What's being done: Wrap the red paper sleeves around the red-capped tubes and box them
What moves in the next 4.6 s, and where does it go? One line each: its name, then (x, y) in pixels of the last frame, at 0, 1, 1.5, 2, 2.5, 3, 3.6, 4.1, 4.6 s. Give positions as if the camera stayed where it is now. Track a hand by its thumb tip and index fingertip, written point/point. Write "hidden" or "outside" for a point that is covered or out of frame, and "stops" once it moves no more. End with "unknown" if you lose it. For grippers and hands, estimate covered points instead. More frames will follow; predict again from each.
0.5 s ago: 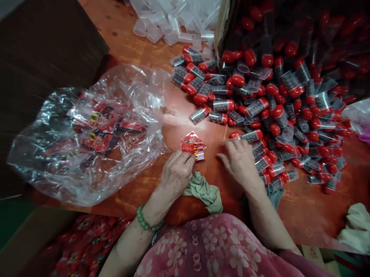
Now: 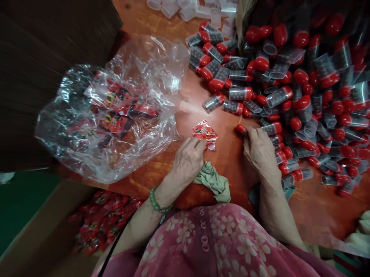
red-capped clear tube: (244, 132) (228, 158) (224, 159) (225, 163) (218, 169) (217, 163) (217, 159) (216, 150) (214, 144)
red printed sleeve: (208, 145) (208, 155) (207, 162) (208, 164) (206, 170) (204, 165) (199, 154) (200, 142) (199, 134)
left hand: (204, 147)/(205, 148) (208, 159)/(206, 160) (204, 160)/(203, 163) (207, 164)/(205, 165) (210, 172)/(211, 169) (216, 172)/(212, 174) (205, 155)/(204, 135) (216, 150)/(216, 160) (210, 142)/(209, 157)
right hand: (246, 138)/(244, 130) (235, 162)/(225, 155) (230, 163)/(220, 157) (233, 167)/(223, 164) (223, 171)/(215, 167) (221, 167)/(215, 166) (221, 162)/(212, 152) (218, 155)/(215, 144) (213, 151)/(214, 140)

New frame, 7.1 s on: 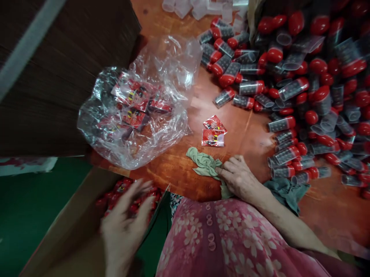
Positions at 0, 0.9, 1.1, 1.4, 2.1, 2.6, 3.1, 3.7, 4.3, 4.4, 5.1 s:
red-capped clear tube: (282, 125) (282, 125) (282, 125) (282, 125) (271, 125) (258, 133) (228, 140) (225, 143) (230, 155) (230, 156) (227, 162)
red printed sleeve: (213, 138) (213, 137) (214, 135) (220, 139) (217, 137) (219, 141) (210, 143) (209, 146) (206, 155) (207, 156) (211, 162)
light green rag: (207, 165) (211, 169) (214, 173) stops
left hand: (151, 198)/(142, 179) (205, 177)/(211, 156) (212, 153)/(219, 136) (216, 141)/(220, 138) (214, 141)/(212, 147) (216, 149)/(218, 147) (209, 147)/(210, 151) (209, 151)/(210, 151) (212, 157)/(211, 156) (213, 157)/(212, 157) (219, 167)/(218, 163)
right hand: (220, 174)/(216, 174) (223, 146)/(218, 138) (222, 144)/(216, 141) (232, 144)/(225, 140) (275, 124)/(270, 127) (265, 136)/(262, 117) (232, 144)/(228, 140) (231, 149)/(222, 141) (236, 163)/(228, 150) (237, 164)/(228, 151) (232, 164)/(221, 161)

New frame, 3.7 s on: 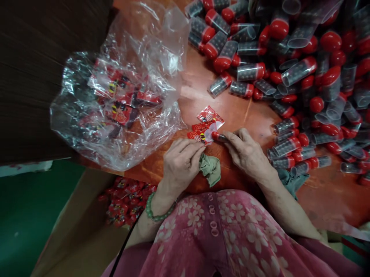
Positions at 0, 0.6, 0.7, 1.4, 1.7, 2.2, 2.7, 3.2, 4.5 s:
red-capped clear tube: (223, 138) (228, 152) (228, 153) (224, 159) (222, 153) (226, 137) (216, 139) (216, 139) hidden
red printed sleeve: (205, 142) (201, 154) (203, 154) (208, 160) (210, 154) (203, 129) (196, 126) (203, 130) hidden
left hand: (205, 147)/(206, 147) (209, 154)/(207, 153) (209, 155)/(208, 155) (216, 164)/(216, 159) (221, 158)/(217, 158) (208, 145)/(210, 132) (211, 132)/(211, 133) (213, 135)/(219, 134) unknown
right hand: (229, 143)/(219, 135) (234, 160)/(226, 147) (235, 160)/(225, 148) (230, 161)/(218, 158) (225, 157)/(217, 154) (225, 141)/(221, 132) (215, 147)/(211, 134) (217, 147)/(221, 140) (217, 135)/(210, 132)

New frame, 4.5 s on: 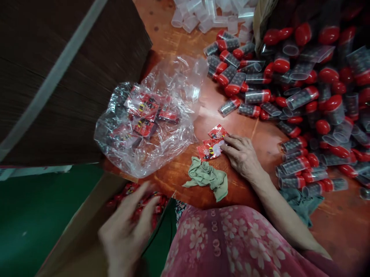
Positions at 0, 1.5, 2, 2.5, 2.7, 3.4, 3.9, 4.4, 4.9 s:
red-capped clear tube: (294, 144) (258, 146) (262, 146) (255, 145) (248, 152) (236, 161) (237, 164) (237, 163) (235, 160)
red printed sleeve: (210, 149) (223, 142) (220, 143) (221, 151) (222, 155) (222, 162) (222, 164) (218, 165) (219, 162)
right hand: (226, 150)/(220, 147) (251, 162)/(248, 156) (257, 152)/(262, 139) (252, 154)/(258, 144) (249, 159)/(250, 151) (244, 166)/(234, 163) (242, 167)/(233, 164) (237, 168)/(231, 162) (236, 167)/(229, 159)

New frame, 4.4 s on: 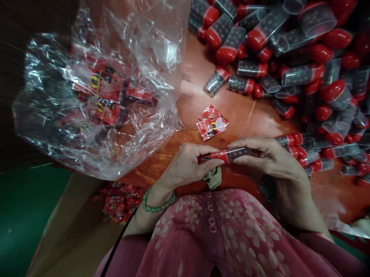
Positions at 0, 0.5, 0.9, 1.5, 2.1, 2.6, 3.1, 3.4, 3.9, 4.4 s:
red-capped clear tube: (232, 155) (229, 151) (228, 149) (223, 136) (217, 133) (223, 139) (221, 138) (219, 143) (189, 167) hidden
red printed sleeve: (210, 158) (211, 153) (212, 151) (198, 124) (191, 116) (205, 123) (208, 126) (212, 136) (188, 167) hidden
left hand: (223, 161)/(223, 159) (225, 161)/(219, 163) (226, 155)/(218, 164) unknown
right hand: (233, 159)/(225, 152) (231, 157)/(223, 148) (228, 157)/(222, 151) (226, 141)/(219, 130) (216, 145)/(214, 130) (216, 146)/(219, 136) (217, 146)/(222, 133) (219, 154)/(227, 142) (207, 185)/(205, 165) (215, 133)/(209, 123)

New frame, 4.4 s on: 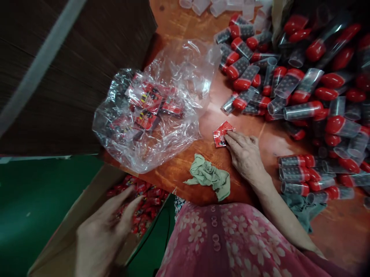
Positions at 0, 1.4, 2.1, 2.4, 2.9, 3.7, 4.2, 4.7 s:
red-capped clear tube: (292, 161) (295, 159) (268, 152) (263, 152) (261, 155) (254, 159) (250, 161) (245, 164)
red printed sleeve: (221, 138) (236, 138) (235, 150) (232, 153) (233, 154) (235, 161) (233, 160) (227, 163)
left hand: (137, 204)/(142, 188) (237, 145)/(235, 148) (239, 153)/(235, 154) (237, 155)/(233, 156) (238, 159)/(232, 157) (239, 166)/(235, 161) (244, 166)/(239, 166) (237, 170)/(238, 165)
right hand: (228, 145)/(223, 136) (286, 175)/(277, 171) (275, 161)/(277, 151) (269, 162)/(269, 154) (268, 164)/(267, 154) (262, 167)/(255, 160) (254, 165)/(248, 159) (254, 167)/(250, 158)

